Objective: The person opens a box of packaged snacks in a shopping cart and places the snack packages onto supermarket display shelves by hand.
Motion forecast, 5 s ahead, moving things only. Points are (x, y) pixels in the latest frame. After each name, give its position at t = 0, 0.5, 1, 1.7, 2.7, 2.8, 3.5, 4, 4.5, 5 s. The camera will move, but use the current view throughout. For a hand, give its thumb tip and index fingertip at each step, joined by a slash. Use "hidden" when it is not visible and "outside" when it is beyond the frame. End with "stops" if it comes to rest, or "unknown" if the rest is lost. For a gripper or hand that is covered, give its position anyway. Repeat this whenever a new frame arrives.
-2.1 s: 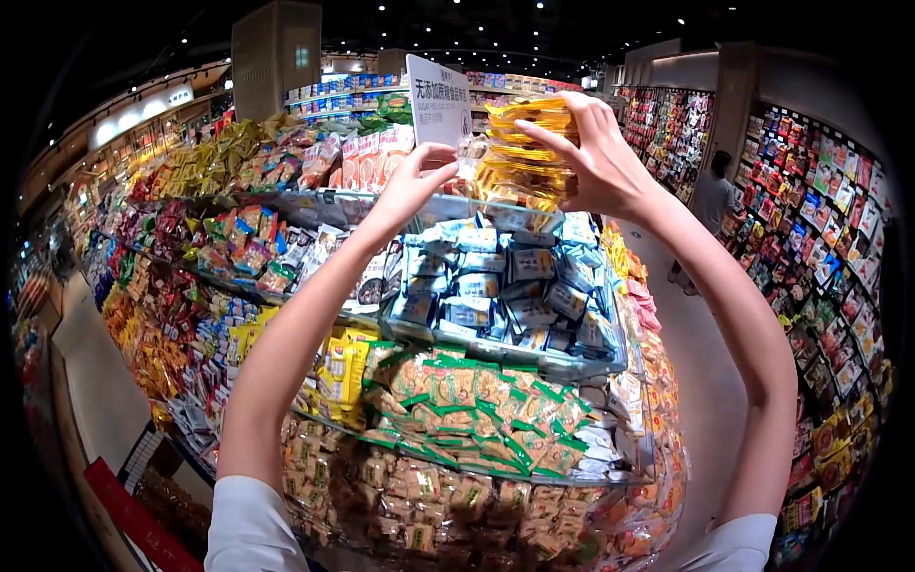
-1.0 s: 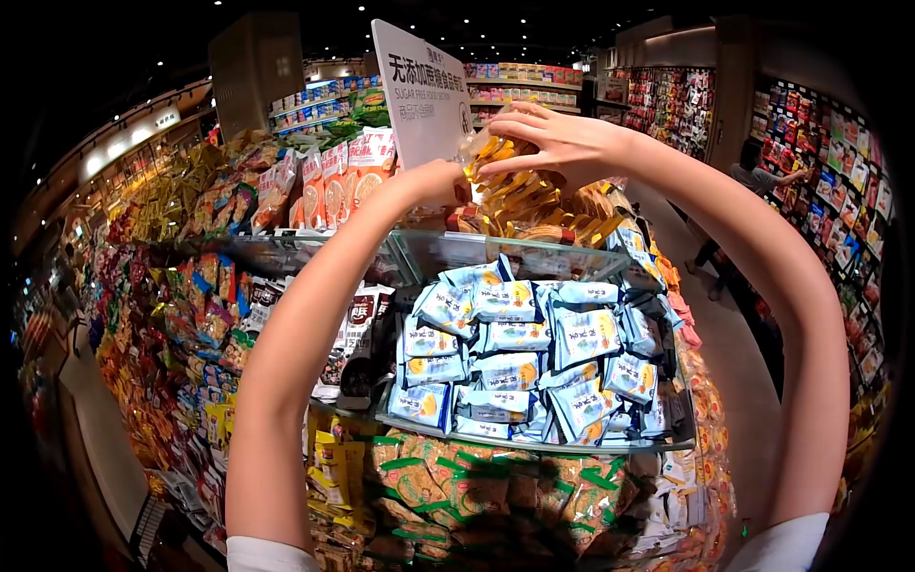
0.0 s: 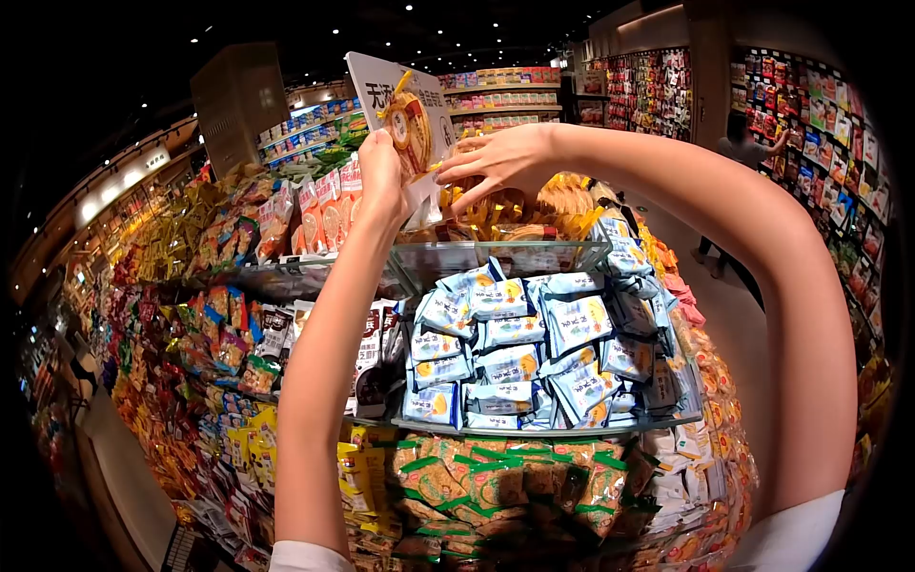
stack of yellow-edged cracker packs: (489, 204) (508, 200) stops
round cracker pack with red label: (409, 134) (456, 126) (559, 157) (550, 153) (586, 173) (589, 172) (490, 159) (588, 159) (575, 165) (573, 169)
left hand: (383, 128)/(409, 124) (411, 111)/(427, 121) (481, 125)/(460, 128) (517, 156)/(506, 145) (459, 190)/(438, 182) (464, 182)/(452, 160) (473, 196)/(461, 158) (494, 208)/(496, 171) (463, 128)/(454, 144) (488, 152)/(480, 156)
right hand: (524, 195)/(448, 216) (508, 78)/(493, 92) (571, 134)/(562, 145) (570, 140)/(556, 145) (602, 157)/(592, 163) (603, 157)/(594, 163) (509, 141)/(495, 149) (601, 142)/(591, 147) (585, 141)/(581, 152) (587, 145)/(578, 154)

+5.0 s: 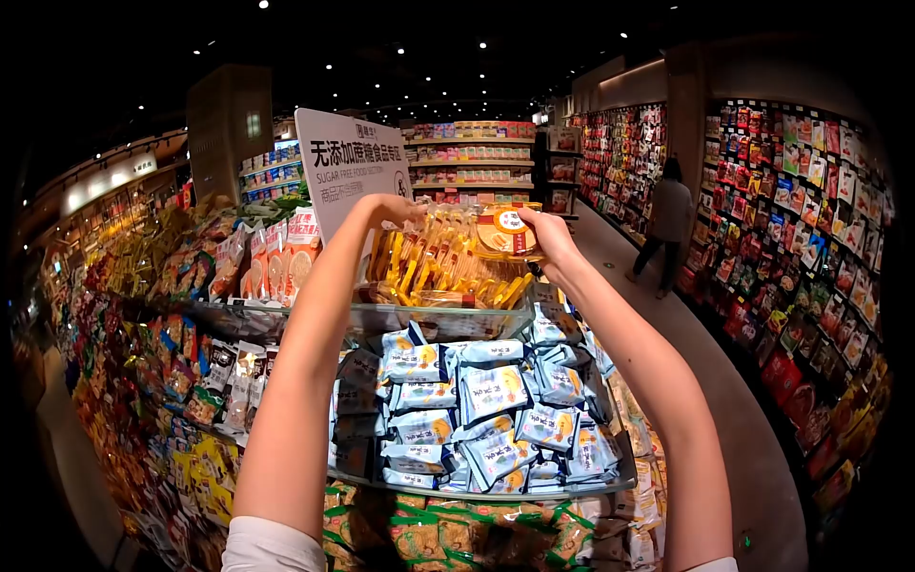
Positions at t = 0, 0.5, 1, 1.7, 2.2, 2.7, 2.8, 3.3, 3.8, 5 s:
round cracker pack with red label: (506, 233) (503, 242) (502, 245) (428, 219) (494, 221) (490, 220) (491, 221) (490, 221) (487, 221) (490, 228)
round cracker pack with red label: hidden hidden hidden (397, 178) (374, 203) (371, 233) hidden hidden hidden hidden
left hand: (428, 213)/(422, 215) (419, 225)/(420, 218) (418, 201)/(412, 203) (361, 161)/(364, 164) (375, 158)/(379, 156) (396, 205)/(390, 212) (395, 218)/(397, 228) (406, 213)/(384, 232) (414, 225)/(388, 241) (393, 236)/(395, 241)
right hand: (521, 208)/(513, 218) (519, 220)/(511, 229) (519, 221)/(510, 229) (447, 199)/(436, 209) (512, 204)/(503, 209) (508, 207)/(500, 211) stops

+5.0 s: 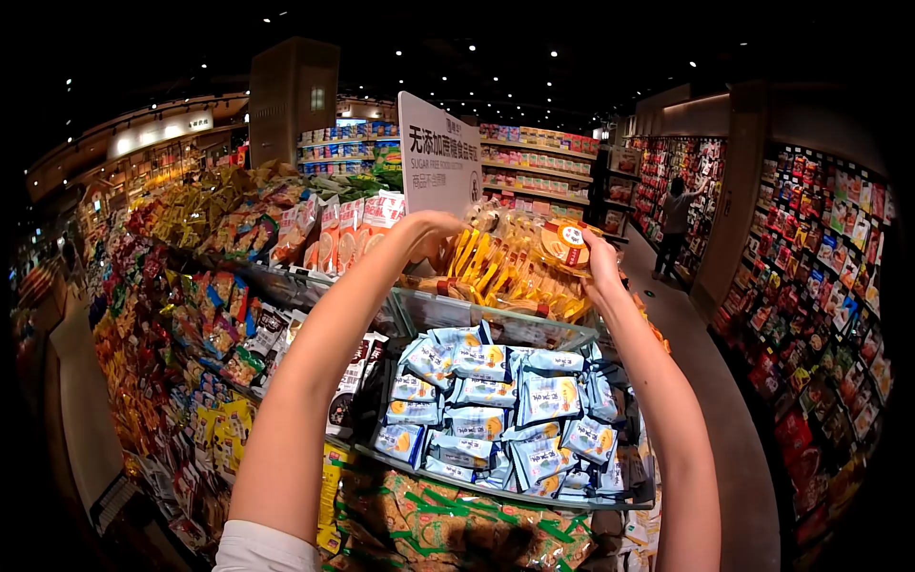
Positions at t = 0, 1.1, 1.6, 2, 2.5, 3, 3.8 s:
round cracker pack with red label: (566, 245) (572, 223) (542, 221) (522, 215) (476, 171) (498, 210) (494, 217)
round cracker pack with red label: hidden (480, 169) (532, 221) (516, 213) (476, 170) (498, 209) (494, 216)
left hand: (471, 235)/(470, 240) (451, 150)/(447, 154) (485, 216)/(488, 226) (506, 230)/(461, 209) (478, 177)/(452, 158) (499, 206)/(488, 185) (501, 235)/(502, 201)
right hand: (585, 227)/(576, 234) (594, 207)/(579, 207) (565, 206)/(543, 202) (560, 206)/(542, 207) (574, 207)/(571, 210) (580, 217)/(577, 221) (567, 228)/(562, 235)

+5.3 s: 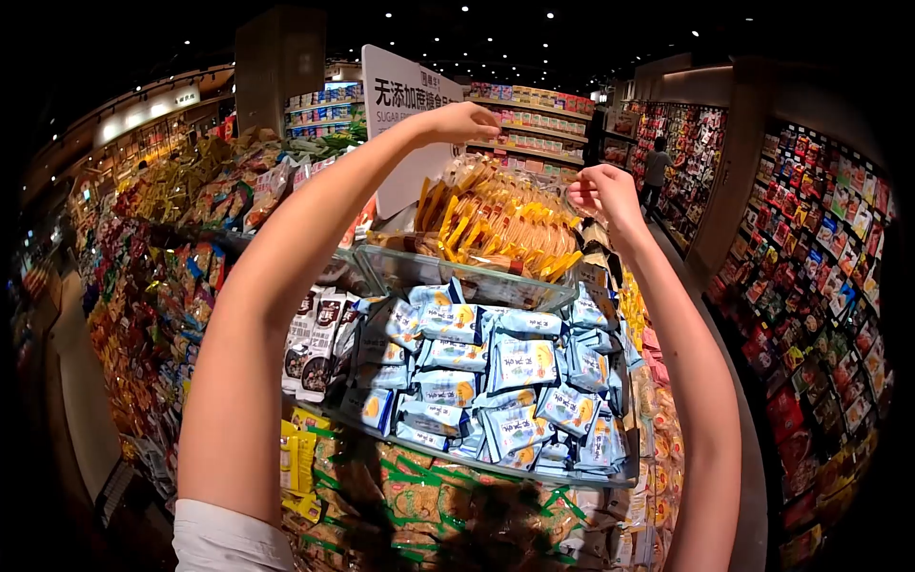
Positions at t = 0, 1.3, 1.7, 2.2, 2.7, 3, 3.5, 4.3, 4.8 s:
right hand: (587, 171)/(578, 177) outside outside (176, 561)/outside (195, 570)/outside outside (160, 559)/(166, 569) outside outside

